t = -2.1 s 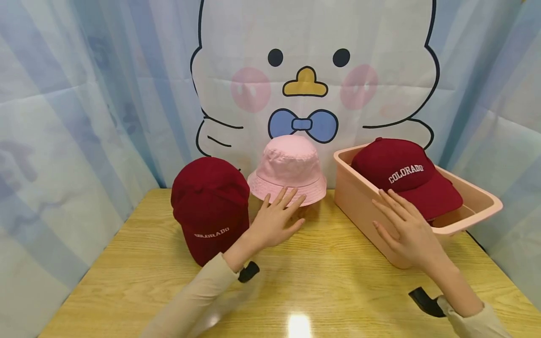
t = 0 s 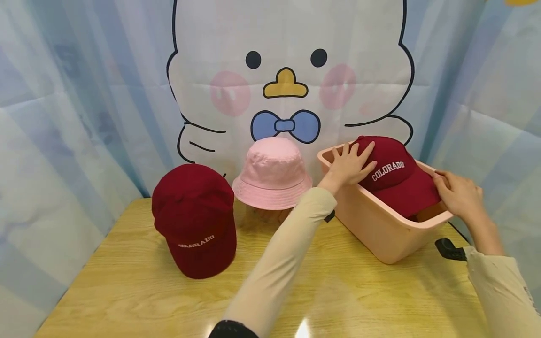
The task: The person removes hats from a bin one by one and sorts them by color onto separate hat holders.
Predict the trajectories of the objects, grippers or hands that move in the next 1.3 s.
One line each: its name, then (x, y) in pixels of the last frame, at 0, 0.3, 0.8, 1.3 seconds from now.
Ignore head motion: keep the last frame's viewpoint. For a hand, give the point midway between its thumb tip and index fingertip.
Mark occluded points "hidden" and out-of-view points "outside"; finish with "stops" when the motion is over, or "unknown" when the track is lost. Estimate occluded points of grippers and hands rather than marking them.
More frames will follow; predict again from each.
maroon Colorado baseball cap: (390, 173) (391, 173) (390, 179) (391, 160)
left hand: (375, 153) (380, 154) (384, 162) (385, 141)

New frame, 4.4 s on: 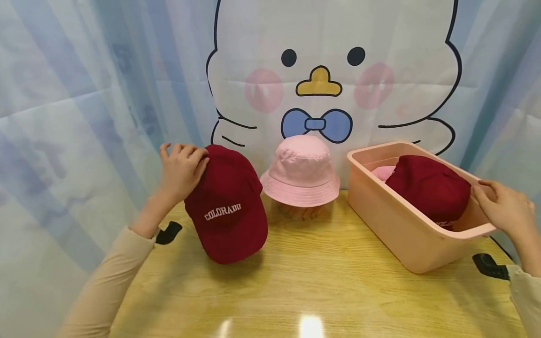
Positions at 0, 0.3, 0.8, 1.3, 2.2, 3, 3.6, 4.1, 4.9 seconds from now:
maroon Colorado baseball cap: (225, 203) (220, 191) (226, 206) stops
left hand: (211, 155) (215, 140) (222, 173) (222, 178) (253, 185) (395, 179) (443, 175) (440, 182) (442, 185)

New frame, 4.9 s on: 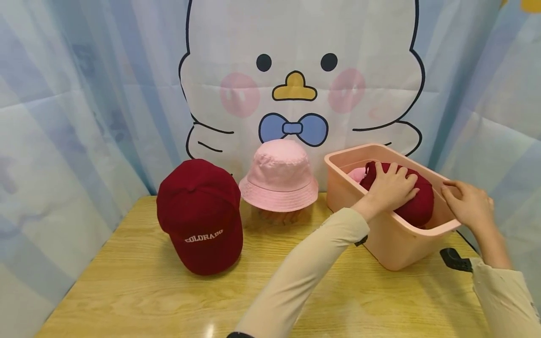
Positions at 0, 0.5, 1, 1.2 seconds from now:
maroon Colorado baseball cap: (407, 195) (405, 193) (397, 158) (389, 148)
left hand: (412, 184) (408, 168) (388, 117) (367, 106)

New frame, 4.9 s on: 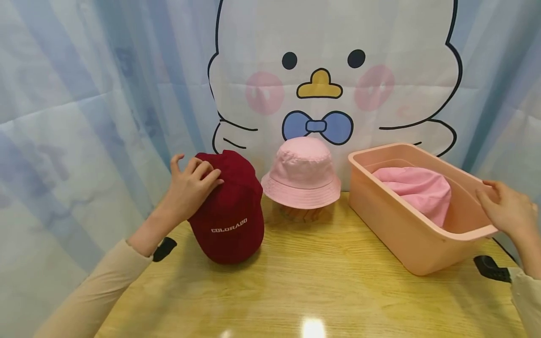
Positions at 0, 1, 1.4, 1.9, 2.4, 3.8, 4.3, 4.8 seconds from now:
left hand: (222, 176) (223, 174) (212, 161) (218, 173) (314, 168) (426, 193) (429, 191) (417, 156)

